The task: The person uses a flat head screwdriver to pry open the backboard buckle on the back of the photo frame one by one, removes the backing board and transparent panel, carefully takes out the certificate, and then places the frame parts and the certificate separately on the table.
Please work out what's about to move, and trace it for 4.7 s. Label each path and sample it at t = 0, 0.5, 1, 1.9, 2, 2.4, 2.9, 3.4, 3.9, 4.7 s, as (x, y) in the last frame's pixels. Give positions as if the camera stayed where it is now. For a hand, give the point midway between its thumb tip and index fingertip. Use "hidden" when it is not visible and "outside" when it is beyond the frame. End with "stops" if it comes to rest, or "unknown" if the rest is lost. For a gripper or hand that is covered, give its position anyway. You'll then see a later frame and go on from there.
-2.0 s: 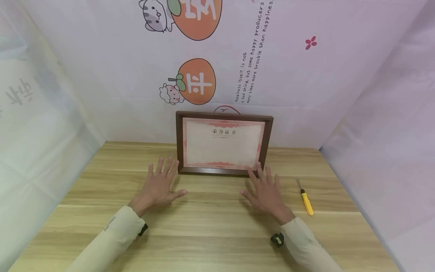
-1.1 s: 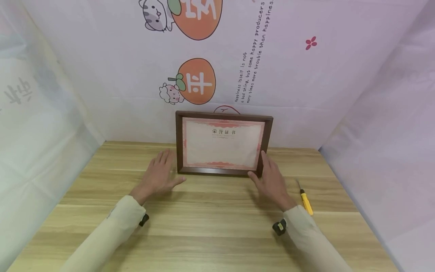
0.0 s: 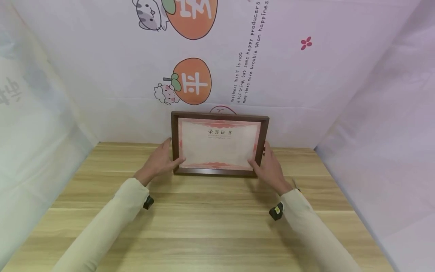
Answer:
brown wooden photo frame with certificate: (218, 144) (218, 144) (218, 144) (219, 144) (218, 144) (218, 144) (217, 146) (217, 149) (217, 152) (217, 156)
left hand: (181, 148) (181, 142) (181, 140) (180, 140) (180, 140) (179, 141) (179, 141) (178, 144) (178, 153) (176, 158)
right hand: (260, 149) (263, 144) (264, 143) (262, 144) (262, 144) (262, 145) (263, 145) (262, 149) (264, 157) (263, 161)

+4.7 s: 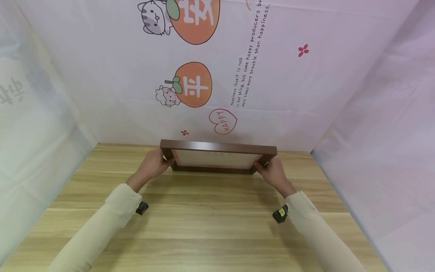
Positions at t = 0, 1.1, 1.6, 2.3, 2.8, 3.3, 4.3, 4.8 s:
brown wooden photo frame with certificate: (216, 157) (216, 172) (215, 175) (213, 179) (212, 180) (212, 182) (211, 187) (210, 189)
left hand: (176, 159) (175, 170) (171, 173) (172, 173) (171, 174) (171, 173) (172, 179) (172, 180)
right hand: (261, 162) (261, 171) (262, 173) (262, 178) (258, 176) (258, 177) (258, 183) (257, 184)

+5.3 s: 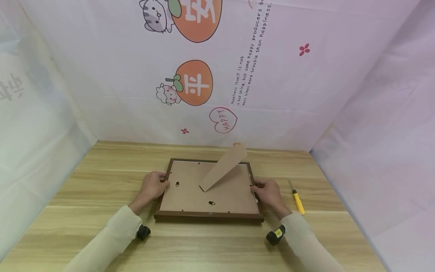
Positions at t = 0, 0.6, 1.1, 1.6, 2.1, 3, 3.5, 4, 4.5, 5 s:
right hand: (256, 185) (257, 186) (256, 187) (262, 188) (260, 183) (210, 184) (213, 184) (213, 185) (215, 184) (236, 178)

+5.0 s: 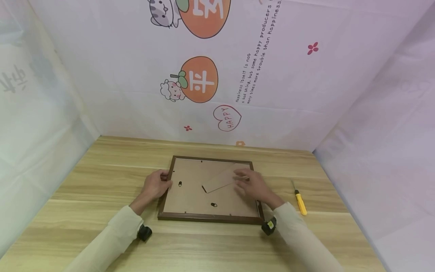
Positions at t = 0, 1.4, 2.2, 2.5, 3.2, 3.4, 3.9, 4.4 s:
yellow-handled flat head screwdriver: (299, 198) (300, 192) (297, 192) (283, 180) (230, 170) (216, 170) (203, 171) (196, 172)
right hand: (239, 177) (301, 189) (300, 192) (287, 180) (234, 170) (221, 171) (207, 171) (200, 172)

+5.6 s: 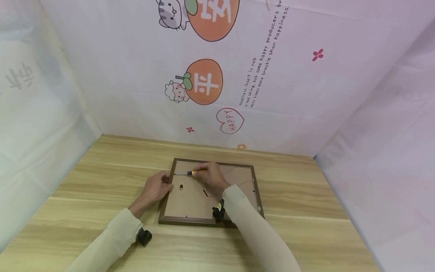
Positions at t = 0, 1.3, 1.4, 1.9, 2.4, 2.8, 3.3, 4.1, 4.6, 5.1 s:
yellow-handled flat head screwdriver: (192, 173) (193, 172) (192, 172) (192, 169) (190, 167) (186, 165) (194, 169) (192, 169) (181, 165) (173, 161)
right hand: (197, 174) (198, 173) (198, 172) (195, 169) (191, 167) (185, 166) (197, 167) (194, 167) (180, 164) (173, 163)

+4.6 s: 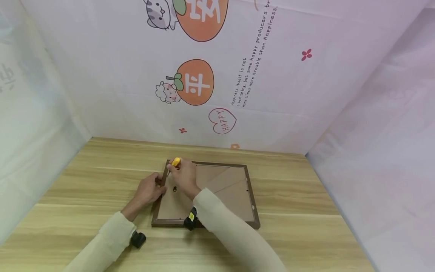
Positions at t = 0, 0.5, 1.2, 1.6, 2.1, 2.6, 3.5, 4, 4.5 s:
yellow-handled flat head screwdriver: (173, 166) (165, 163) (187, 166) (194, 178) (203, 180) (220, 179) (231, 184) stops
left hand: (168, 185) (167, 186) (169, 185) (168, 185) (168, 180) (179, 164) (194, 163) (192, 164) (190, 165)
right hand: (172, 165) (165, 165) (188, 165) (201, 178) (210, 182) (226, 182) (236, 187) stops

